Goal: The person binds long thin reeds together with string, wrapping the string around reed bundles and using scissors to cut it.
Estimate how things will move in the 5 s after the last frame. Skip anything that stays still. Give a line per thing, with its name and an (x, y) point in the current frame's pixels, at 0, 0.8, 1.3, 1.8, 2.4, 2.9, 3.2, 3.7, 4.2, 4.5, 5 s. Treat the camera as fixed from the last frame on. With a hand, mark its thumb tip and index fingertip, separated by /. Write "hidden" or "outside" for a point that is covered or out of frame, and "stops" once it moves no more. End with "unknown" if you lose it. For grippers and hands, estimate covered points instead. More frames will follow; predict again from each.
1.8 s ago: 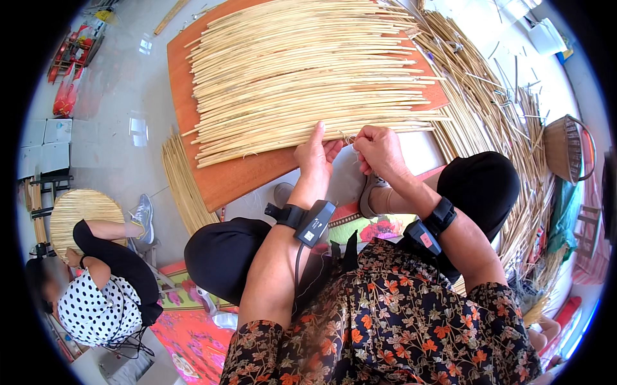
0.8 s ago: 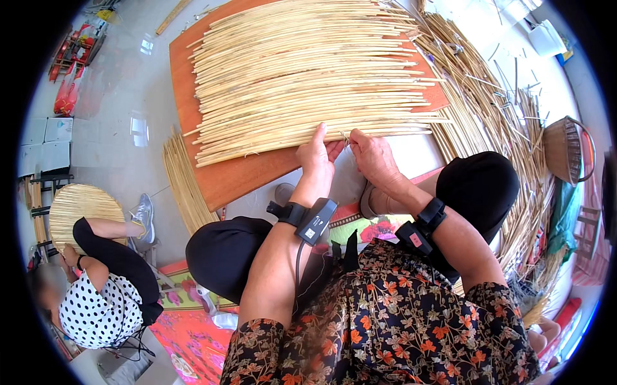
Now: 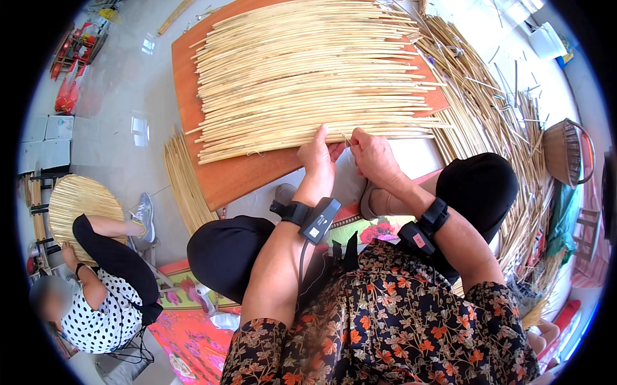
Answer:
long white string: (347, 140) (351, 146) (351, 147) (352, 152) (351, 148) (354, 153) (354, 151) (350, 144) stops

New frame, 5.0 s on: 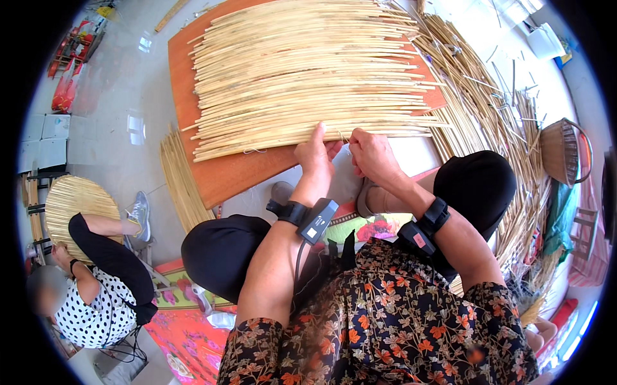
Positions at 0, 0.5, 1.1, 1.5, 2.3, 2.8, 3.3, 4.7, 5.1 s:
long white string: (344, 140) (345, 139) (347, 142) (351, 154) (356, 182) (348, 183) (331, 139) (331, 158) (320, 160)
left hand: (322, 123)/(321, 125) (322, 122)/(322, 125) (320, 123)/(322, 125) (321, 122)/(324, 127) (326, 149)/(335, 158) (328, 140)/(329, 145) (326, 133)/(325, 138) (330, 171)/(329, 170) (318, 181)/(313, 177)
right hand: (354, 144)/(353, 149) (352, 142)/(353, 145) (357, 150)/(356, 157) (365, 137)/(364, 141) (372, 206)/(373, 208) (374, 215)/(375, 213) (355, 164)/(351, 157) (437, 245)/(441, 239) (462, 218)/(462, 214)

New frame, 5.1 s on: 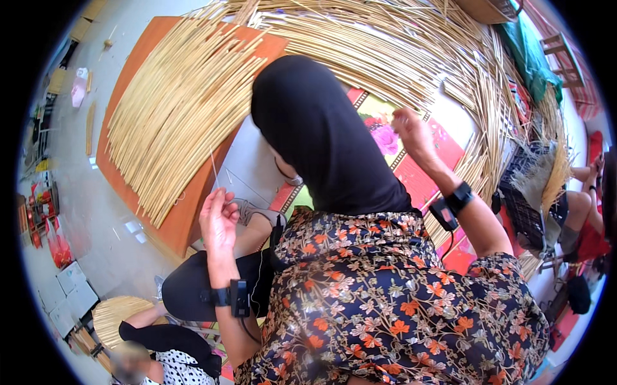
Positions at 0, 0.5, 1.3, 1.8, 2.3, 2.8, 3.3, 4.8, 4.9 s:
long white string: (215, 173) (212, 192) (218, 187) (219, 187) (218, 188) (221, 200) (222, 197) (226, 203) (235, 202)
small green-handled scissors: hidden (377, 161) (416, 92) (248, 194) (247, 188) (238, 183) (429, 62) hidden hidden
left hand: (223, 191)/(222, 189) (214, 209)/(215, 206) (221, 209)/(226, 208) (224, 205)/(230, 203) (223, 203)/(229, 202) (225, 206)/(230, 205) (223, 207)/(228, 206) (181, 204)/(185, 201) (193, 201)/(199, 199)
right hand: (398, 124)/(396, 121) (377, 176)/(381, 165) (415, 80)/(402, 73) (241, 184)/(254, 200) (239, 180)/(251, 197) (231, 177)/(243, 190) (432, 53)/(408, 60) (277, 186)/(279, 198) (275, 181)/(277, 195)

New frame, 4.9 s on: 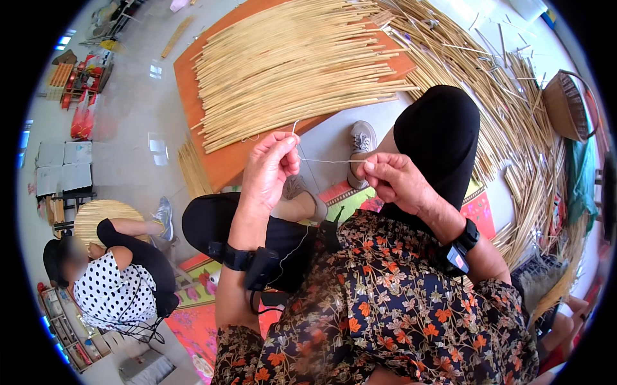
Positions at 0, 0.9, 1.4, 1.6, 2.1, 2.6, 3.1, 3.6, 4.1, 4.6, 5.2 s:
long white string: (326, 161) (333, 161) (313, 161) (305, 154) (259, 111) (272, 118) (280, 123) (278, 116) (276, 108) (276, 116) (283, 109)
left hand: (289, 140)/(294, 141) (338, 166)/(341, 163) (293, 148)/(303, 157) (275, 154)/(288, 163) (245, 102)/(254, 97) (252, 100)/(237, 87) (236, 100)/(236, 90) (234, 89)/(234, 89) (233, 96)/(234, 89) (237, 107)/(235, 89) (242, 128)/(239, 110)
right hand: (368, 163)/(362, 175) (344, 153)/(344, 162) (330, 171)/(324, 177) (339, 148)/(336, 153) (294, 154)/(300, 157) (289, 157)/(280, 151) (285, 148)/(285, 143) (282, 140)/(283, 134) (281, 131)/(277, 126) (286, 136)/(288, 129) (289, 133)/(290, 126)

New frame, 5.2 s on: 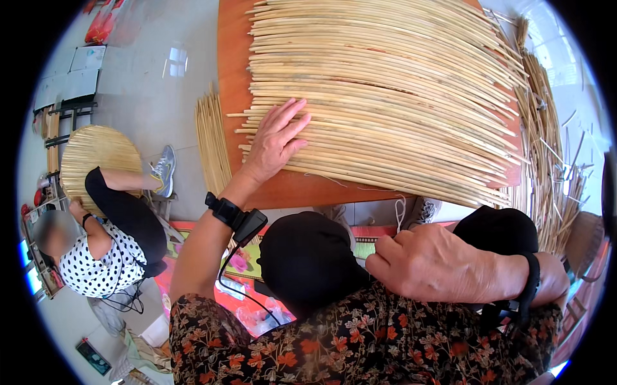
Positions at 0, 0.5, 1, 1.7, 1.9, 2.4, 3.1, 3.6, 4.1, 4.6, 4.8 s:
long white string: (400, 213) (401, 244) (373, 194) hidden hidden hidden hidden hidden hidden (361, 118) (365, 110)
short white string tie: (333, 181) (322, 171) (317, 186) (320, 177) (317, 177) (315, 179) (321, 172) (315, 177) (321, 178) (311, 169) (311, 169)
left hand: (305, 142)/(310, 115) (329, 193)/(311, 171) (310, 189)/(308, 180) (314, 177)/(316, 180) (311, 179)/(314, 182) (305, 180)/(305, 183) (318, 172)/(320, 178) (294, 176)/(305, 176) (305, 180)/(313, 185) (298, 152)/(290, 125) (312, 147)/(304, 110)
right hand: (395, 264)/(402, 260) (412, 248)/(416, 241) (365, 201)/(371, 193) (335, 174)/(341, 172) (335, 169)/(339, 168) (333, 172)/(341, 169) (336, 169)/(342, 166) (337, 173)/(344, 169) (337, 171)/(345, 167) (364, 141)/(367, 135) (366, 133)/(375, 132)

